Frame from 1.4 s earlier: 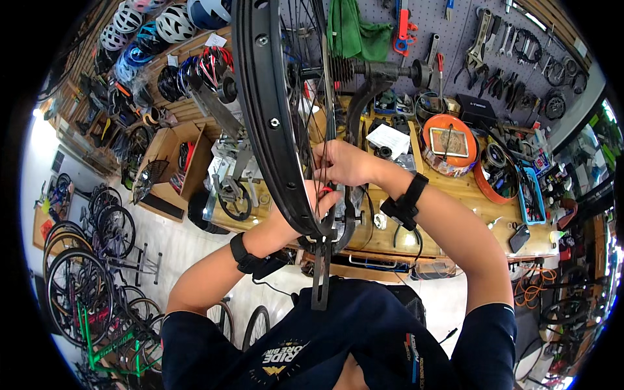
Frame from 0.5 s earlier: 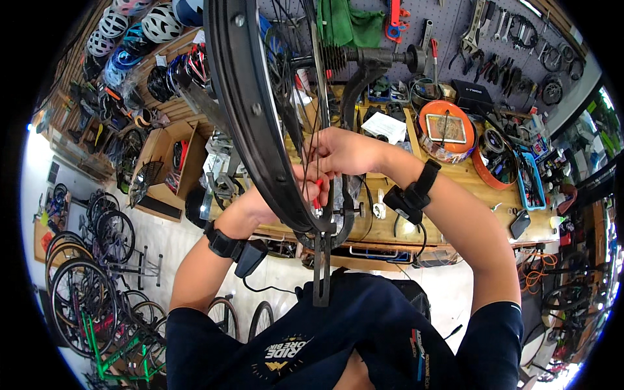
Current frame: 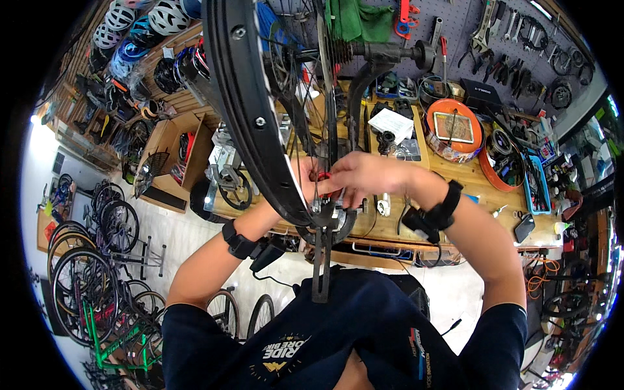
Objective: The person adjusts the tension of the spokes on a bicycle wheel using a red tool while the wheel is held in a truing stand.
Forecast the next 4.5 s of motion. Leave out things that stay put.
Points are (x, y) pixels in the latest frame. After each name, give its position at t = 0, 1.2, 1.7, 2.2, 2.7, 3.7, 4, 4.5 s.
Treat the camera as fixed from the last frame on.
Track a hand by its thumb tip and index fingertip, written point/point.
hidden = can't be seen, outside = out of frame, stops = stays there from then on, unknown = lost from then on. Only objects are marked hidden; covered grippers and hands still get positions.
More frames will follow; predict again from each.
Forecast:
red spoke wrench: (323, 178) (330, 182) (324, 182) (323, 183) (342, 146) (326, 191) (322, 188) (315, 188)
black spoked bicycle wheel: (273, 99) (268, 97) (269, 98) (269, 97) (267, 95) (260, 96) stops
left hand: (346, 187)/(321, 183) (307, 137)/(320, 153) (307, 136)/(320, 146) (307, 140)/(319, 147) (316, 150)/(323, 156) (311, 146)/(320, 147) (309, 147)/(317, 143) (306, 148)/(319, 146)
right hand: (330, 183)/(334, 190) (324, 184)/(326, 181) (318, 188)/(322, 183) (317, 195)/(317, 176) (342, 152)/(347, 152) (323, 190)/(320, 185) (317, 187)/(314, 183) (316, 186)/(303, 194)

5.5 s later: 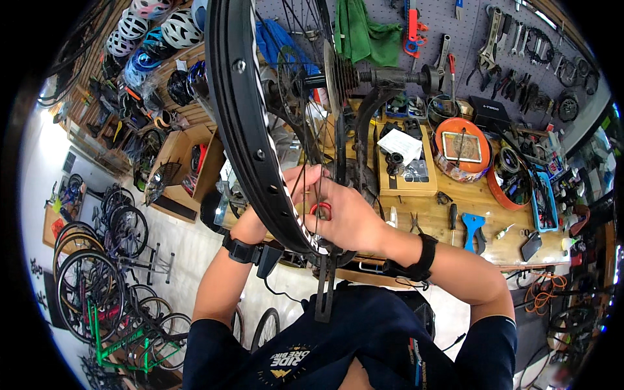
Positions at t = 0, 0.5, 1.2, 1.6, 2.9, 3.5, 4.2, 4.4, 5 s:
red spoke wrench: (321, 211) (320, 208) (315, 206) (317, 209) (342, 203) (329, 207) stops
black spoked bicycle wheel: (278, 118) (284, 112) (283, 105) (284, 107) (273, 118) (273, 124) (283, 122) (283, 124) (277, 126)
left hand: (314, 167)/(328, 175) (304, 151)/(321, 153) (328, 139)/(325, 127) (305, 128)/(314, 131) (326, 169)/(329, 164) (329, 168)/(330, 162) (332, 168)/(331, 162) (332, 167)/(330, 162) (331, 162)/(331, 163)
right hand: (305, 220)/(313, 203) (307, 219)/(312, 224) (293, 217)/(314, 227) (306, 222)/(308, 214) (330, 206)/(338, 210) (316, 213)/(339, 213) (322, 224)/(337, 224) (319, 227)/(334, 227) (319, 223)/(332, 227)

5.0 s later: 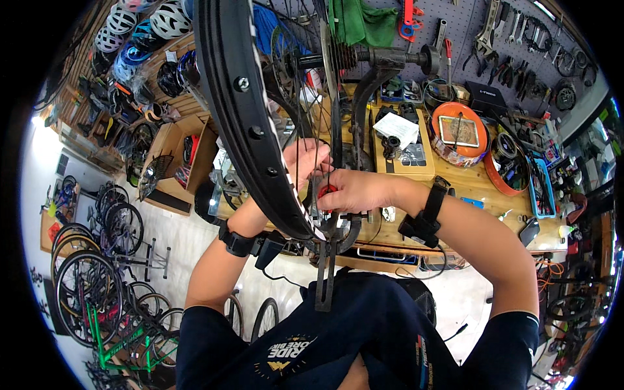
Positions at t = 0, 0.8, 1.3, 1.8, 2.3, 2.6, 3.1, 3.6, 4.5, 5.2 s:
black spoked bicycle wheel: (271, 108) (271, 106) (274, 105) (275, 107) (278, 106) (273, 105) (288, 99) (284, 98) (295, 106) (280, 109)
left hand: (328, 144)/(328, 145) (335, 197)/(333, 201) (340, 202)/(332, 196) (340, 197)/(332, 200) (340, 193)/(335, 178) (340, 197)/(347, 191) (352, 196)/(324, 203) (324, 196)/(351, 185) (349, 195)/(330, 202) (324, 200)/(337, 194)
right hand: (316, 208)/(330, 212) (319, 222)/(330, 207) (317, 140)/(325, 141) (316, 142)/(325, 143) (319, 143)/(331, 143) (315, 141)/(327, 146) (318, 144)/(331, 144) (314, 142)/(326, 147) (320, 148)/(331, 146) (312, 144)/(327, 146)

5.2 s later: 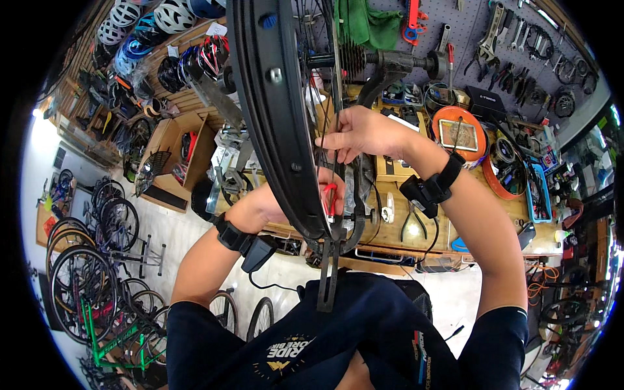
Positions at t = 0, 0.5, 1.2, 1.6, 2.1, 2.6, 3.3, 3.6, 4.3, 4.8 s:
red spoke wrench: (330, 197) (334, 192) (331, 195) (344, 166) hidden hidden hidden hidden (395, 193) (352, 183)
black spoked bicycle wheel: (288, 106) (286, 107) (273, 105) (283, 108) (316, 105) (303, 120) (315, 114) (314, 118) (315, 116) (298, 116)
left hand: (331, 198)/(342, 194) (352, 198)/(333, 202) (307, 157)/(312, 153) (333, 156)/(336, 155) (340, 162)/(338, 159) (335, 157)/(334, 163) (331, 149)/(334, 146) (325, 152)/(336, 154) (332, 185)/(330, 163) (310, 157)/(325, 158)
right hand: (319, 143)/(333, 145) (322, 148)/(336, 147) (335, 188)/(333, 190) (352, 158)/(350, 157) (481, 358)/(466, 362) outside unknown

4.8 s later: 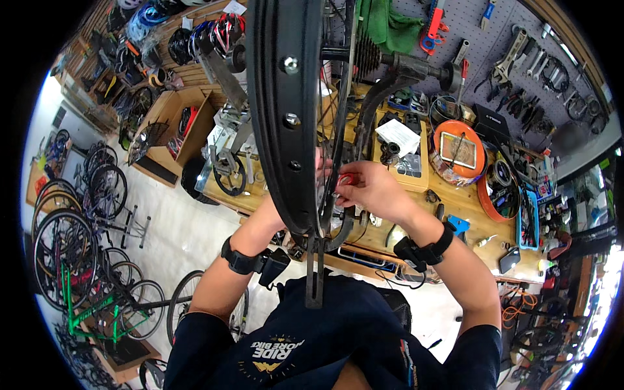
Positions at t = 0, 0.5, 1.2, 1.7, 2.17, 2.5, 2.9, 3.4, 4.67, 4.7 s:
red spoke wrench: (346, 181) (329, 185) (325, 191) (321, 192) (320, 194) (321, 197) (322, 183) (317, 179) hidden hidden
black spoked bicycle wheel: (302, 105) (294, 103) (294, 99) (291, 94) (292, 89) (293, 90) (291, 92) (289, 97) (288, 103) (287, 103)
left hand: (308, 149)/(323, 153) (310, 147)/(322, 155) (312, 143)/(324, 157) (313, 144)/(323, 158) (307, 140)/(321, 157) (308, 142)/(323, 157) (325, 153)/(333, 162) (326, 150)/(331, 158) (337, 162)/(335, 157) (336, 162)/(335, 157)
right hand: (340, 189)/(339, 178) (324, 190)/(328, 189) (323, 183)/(316, 190) (323, 186)/(315, 194) (323, 184)/(313, 196) (310, 194)/(321, 195) (314, 192)/(326, 187) (309, 186)/(315, 165) (312, 187)/(323, 182) (312, 186)/(323, 181)

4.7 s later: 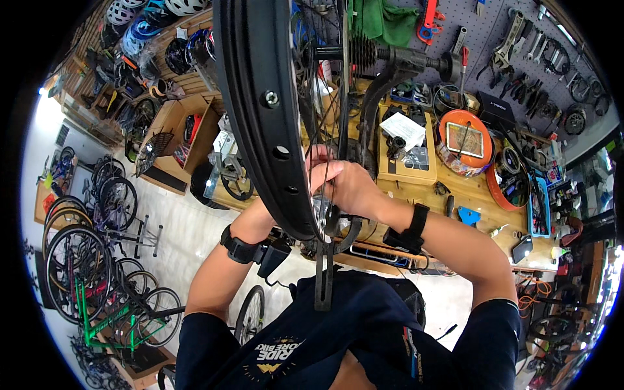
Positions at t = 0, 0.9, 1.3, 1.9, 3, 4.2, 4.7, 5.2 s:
red spoke wrench: hidden (334, 177) (371, 163) (362, 186) (333, 187) hidden (336, 189) (340, 199)
black spoked bicycle wheel: (285, 107) (289, 100) (293, 101) (283, 94) (297, 71) (314, 57) (319, 61) (373, 57)
left hand: (338, 163)/(337, 157) (328, 154)/(332, 157) (344, 167)/(341, 155) (325, 158)/(329, 149) (324, 160)/(329, 152) (344, 190)/(333, 193) (348, 192)/(329, 192) (332, 193)/(359, 187)
right hand: (318, 188)/(329, 182) (320, 181)/(336, 188) (374, 146)/(370, 158) (357, 182)/(353, 184) (323, 197)/(325, 193) (336, 211)/(343, 198) (345, 164)/(351, 158) (348, 158)/(345, 152)

